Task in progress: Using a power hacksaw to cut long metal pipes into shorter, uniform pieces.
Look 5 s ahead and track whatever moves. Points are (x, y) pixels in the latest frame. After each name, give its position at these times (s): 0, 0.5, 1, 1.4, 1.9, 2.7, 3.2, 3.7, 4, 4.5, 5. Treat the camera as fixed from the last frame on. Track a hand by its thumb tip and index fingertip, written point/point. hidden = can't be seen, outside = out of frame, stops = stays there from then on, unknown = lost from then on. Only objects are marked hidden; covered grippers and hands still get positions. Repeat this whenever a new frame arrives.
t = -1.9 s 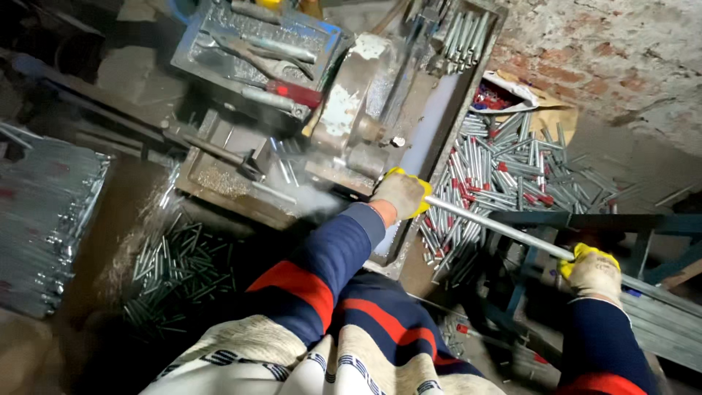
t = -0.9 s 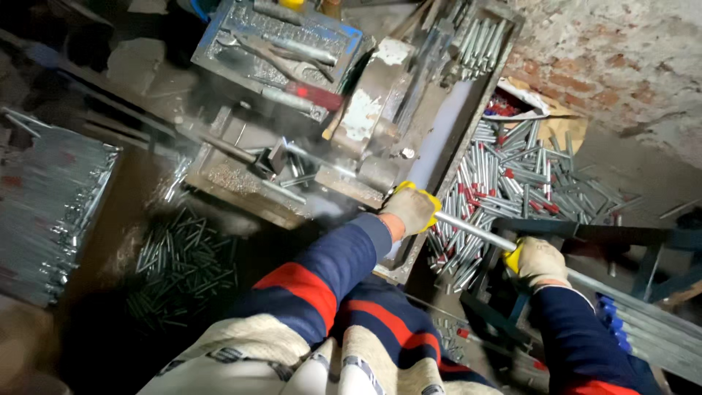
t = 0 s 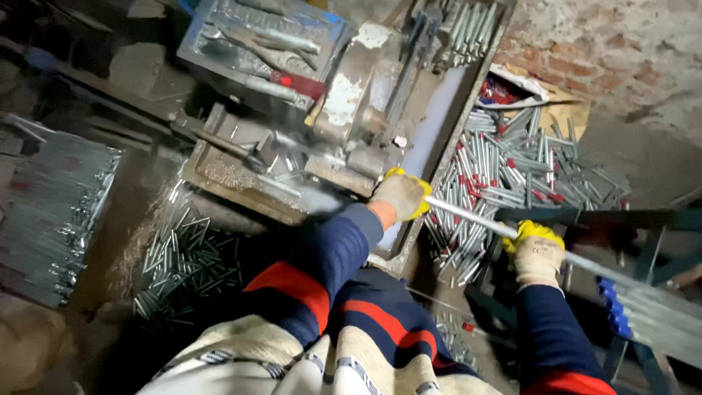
long silver metal pipe: (494, 226) (492, 231) (491, 218) (498, 243) (487, 230) (488, 220) (488, 232) (486, 222) (499, 226) (494, 230) (486, 228)
right hand: (501, 237)/(524, 235) (519, 244)/(521, 244) (510, 238)/(523, 236) (556, 275)/(568, 269) (507, 247)/(521, 246) (501, 238)/(525, 236) (511, 252)/(519, 249) (507, 242)/(524, 238) (523, 244)/(536, 239) (514, 247)/(521, 246) (514, 242)/(515, 243)

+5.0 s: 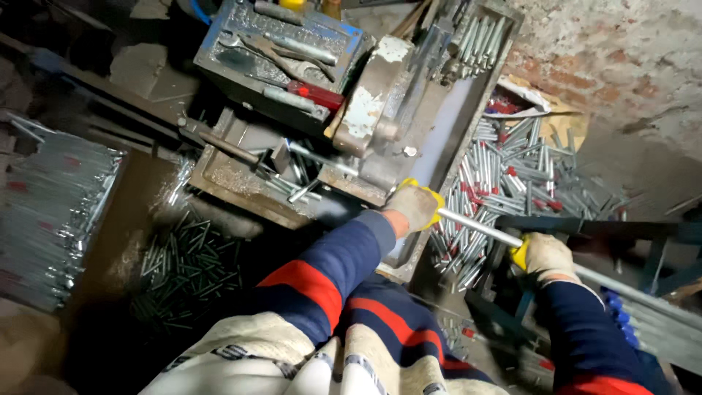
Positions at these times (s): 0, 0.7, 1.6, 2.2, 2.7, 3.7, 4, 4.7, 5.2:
long silver metal pipe: (494, 234) (497, 227) (496, 232) (516, 240) (497, 234) (501, 227) (498, 236) (496, 229) (511, 241)
right hand: (522, 248)/(522, 250) (507, 241)/(530, 236) (523, 247)/(527, 245) (576, 277)/(581, 267) (512, 254)/(525, 250) (511, 240)/(536, 237) (510, 251)/(523, 253) (522, 243)/(527, 244) (560, 278)/(573, 262)

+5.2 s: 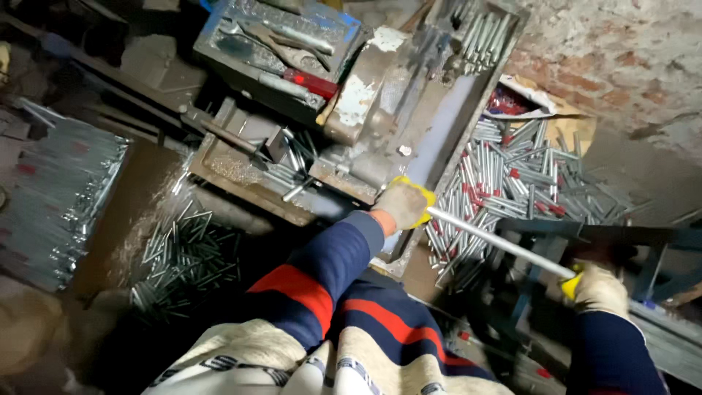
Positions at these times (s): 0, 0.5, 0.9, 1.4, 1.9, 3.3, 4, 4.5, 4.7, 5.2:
long silver metal pipe: (505, 245) (489, 235) (485, 232) (494, 231) (489, 239) (495, 238) (487, 231) (498, 236) stops
right hand: (553, 285)/(568, 270) (517, 251)/(515, 251) (520, 250)/(520, 251) (509, 250)/(526, 241) (513, 256)/(519, 256) (514, 255)/(523, 257) (521, 251)/(522, 250) (505, 251)/(527, 248) (505, 255)/(521, 256) (519, 254)/(524, 254)

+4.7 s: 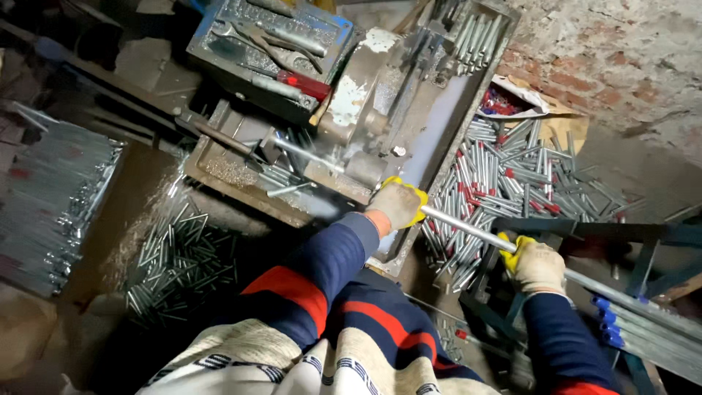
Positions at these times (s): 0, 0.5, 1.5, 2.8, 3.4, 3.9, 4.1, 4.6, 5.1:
long silver metal pipe: (488, 237) (491, 234) (491, 239) (491, 238) (492, 233) (504, 233) (507, 241) (490, 234) (490, 235)
left hand: (421, 212)/(412, 208) (428, 208)/(420, 204) (424, 216)/(418, 210) (425, 209)/(414, 204) (425, 207)/(420, 206) (427, 200)/(421, 200) (423, 207)/(417, 206) stops
right hand: (501, 253)/(517, 254) (516, 252)/(520, 252) (506, 260)/(519, 256) (510, 248)/(530, 254) (518, 254)/(522, 251) (535, 257)/(545, 252) (570, 281)/(577, 276) (515, 253)/(514, 250) (524, 251)/(522, 254)

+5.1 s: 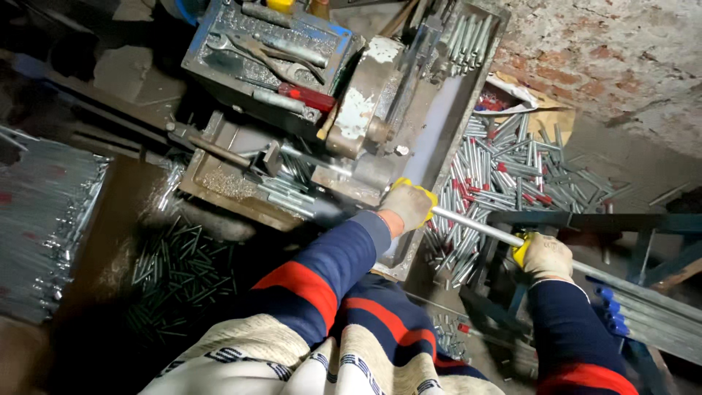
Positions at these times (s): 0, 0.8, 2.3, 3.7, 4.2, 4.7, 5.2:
long silver metal pipe: (494, 233) (494, 237) (502, 245) (495, 235) (492, 231) (494, 223) (504, 245)
right hand: (528, 247)/(526, 249) (508, 251)/(527, 244) (545, 274)/(563, 270) (508, 250)/(529, 244) (514, 245)/(523, 243) (515, 241)/(523, 239) (543, 268)/(552, 255)

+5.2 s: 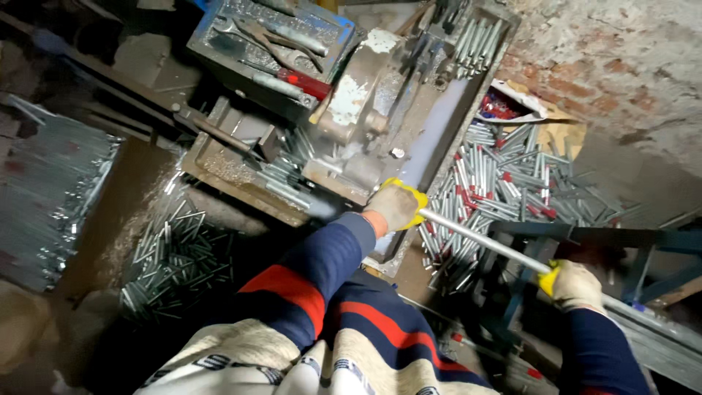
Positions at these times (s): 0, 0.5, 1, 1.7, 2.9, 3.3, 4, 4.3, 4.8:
long silver metal pipe: (500, 249) (488, 235) (480, 226) (488, 242) (502, 246) (487, 234) (483, 227) (496, 233) (489, 240)
right hand: (539, 277)/(550, 264) (518, 249)/(515, 252) (513, 244)/(517, 248) (507, 270)/(516, 258) (552, 281)/(563, 270) (509, 251)/(516, 253) (512, 251)/(520, 247) (504, 249)/(530, 247) (520, 254)/(519, 258)

